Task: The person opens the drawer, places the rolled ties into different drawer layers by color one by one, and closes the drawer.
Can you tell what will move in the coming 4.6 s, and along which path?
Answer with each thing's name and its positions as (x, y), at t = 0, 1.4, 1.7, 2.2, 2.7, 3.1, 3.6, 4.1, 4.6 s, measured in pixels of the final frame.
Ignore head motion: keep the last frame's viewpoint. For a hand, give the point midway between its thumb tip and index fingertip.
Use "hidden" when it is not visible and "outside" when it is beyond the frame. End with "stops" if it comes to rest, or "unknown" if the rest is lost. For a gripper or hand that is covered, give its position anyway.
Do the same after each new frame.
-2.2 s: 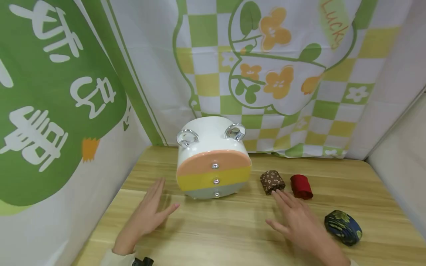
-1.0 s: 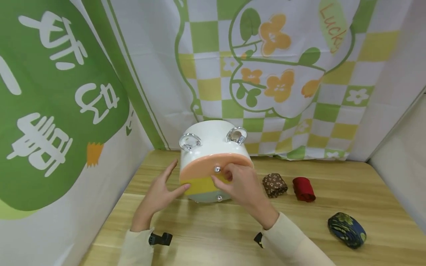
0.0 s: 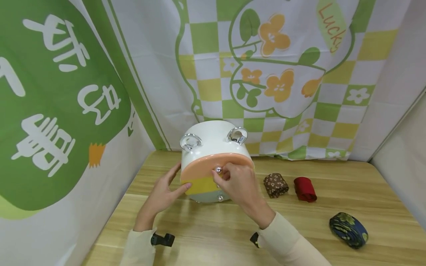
orange drawer with silver knob: (217, 166) (220, 174) (220, 176) (221, 180) (221, 182) stops
right hand: (212, 173) (215, 186) (216, 188) (216, 194) (217, 200) (217, 202) (217, 204) (218, 207) (232, 210)

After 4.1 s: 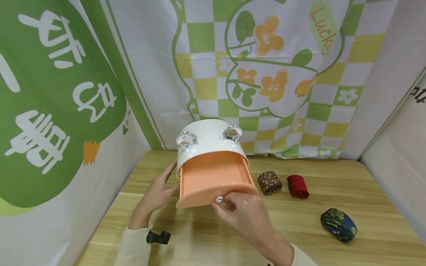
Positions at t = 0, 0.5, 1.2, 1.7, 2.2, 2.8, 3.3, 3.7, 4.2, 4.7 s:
right hand: (213, 204) (227, 206) (257, 202) (273, 195) (285, 187) stops

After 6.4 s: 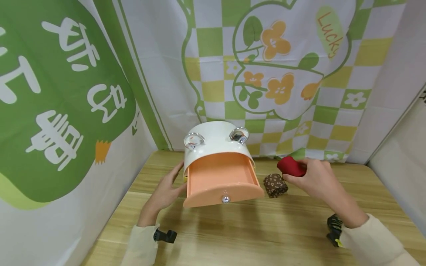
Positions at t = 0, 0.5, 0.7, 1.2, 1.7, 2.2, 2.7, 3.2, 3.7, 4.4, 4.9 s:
rolled red tie: (291, 167) (277, 158) (269, 155) (244, 158) (230, 162) (223, 165) (220, 169) (221, 170) stops
right hand: (281, 168) (267, 161) (258, 158) (236, 161) (224, 170) (218, 175) (216, 177) (216, 176) (225, 165) (239, 183) (229, 203)

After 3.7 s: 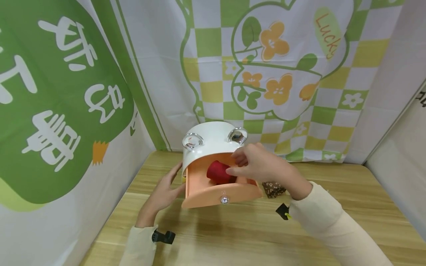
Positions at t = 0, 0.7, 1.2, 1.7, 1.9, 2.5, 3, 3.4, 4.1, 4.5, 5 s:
orange drawer with silver knob: (222, 185) (222, 185) (222, 185) (221, 185) (222, 185) (222, 184) (222, 180) (220, 175) (219, 169) (218, 166) (218, 165)
right hand: (223, 166) (238, 184) (228, 204) (220, 204) (221, 204) (221, 200) (220, 194) (218, 188) (217, 179) (215, 175) (215, 173)

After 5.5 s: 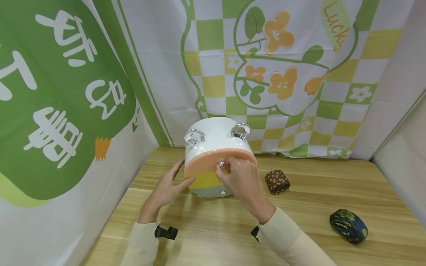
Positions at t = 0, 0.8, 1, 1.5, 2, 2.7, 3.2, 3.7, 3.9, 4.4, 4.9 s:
yellow drawer with silver knob: (209, 180) (209, 180) (209, 180) (226, 179) (225, 180) (225, 182) (226, 184) (225, 188) (225, 189) (225, 191) (225, 194)
left hand: (185, 166) (182, 164) (182, 160) (185, 155) (186, 154) unknown
right hand: (217, 170) (221, 183) (221, 185) (217, 183) (216, 181) (219, 185) (220, 191) (220, 196) (220, 199) (222, 203) (223, 209)

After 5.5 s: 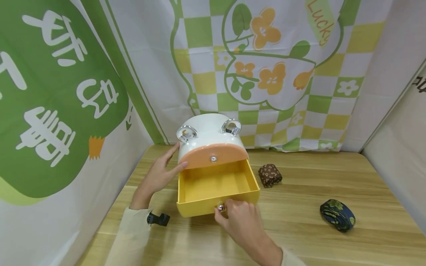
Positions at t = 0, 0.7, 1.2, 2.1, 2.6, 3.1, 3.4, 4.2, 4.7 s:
rolled brown floral tie: (270, 175) (270, 175) (270, 175) (270, 175) (268, 173) (268, 173) (268, 173) (273, 159) (263, 156)
right hand: (217, 210) (226, 215) (253, 216) (265, 177) (263, 177) (262, 177) (262, 177) (267, 163) (257, 160)

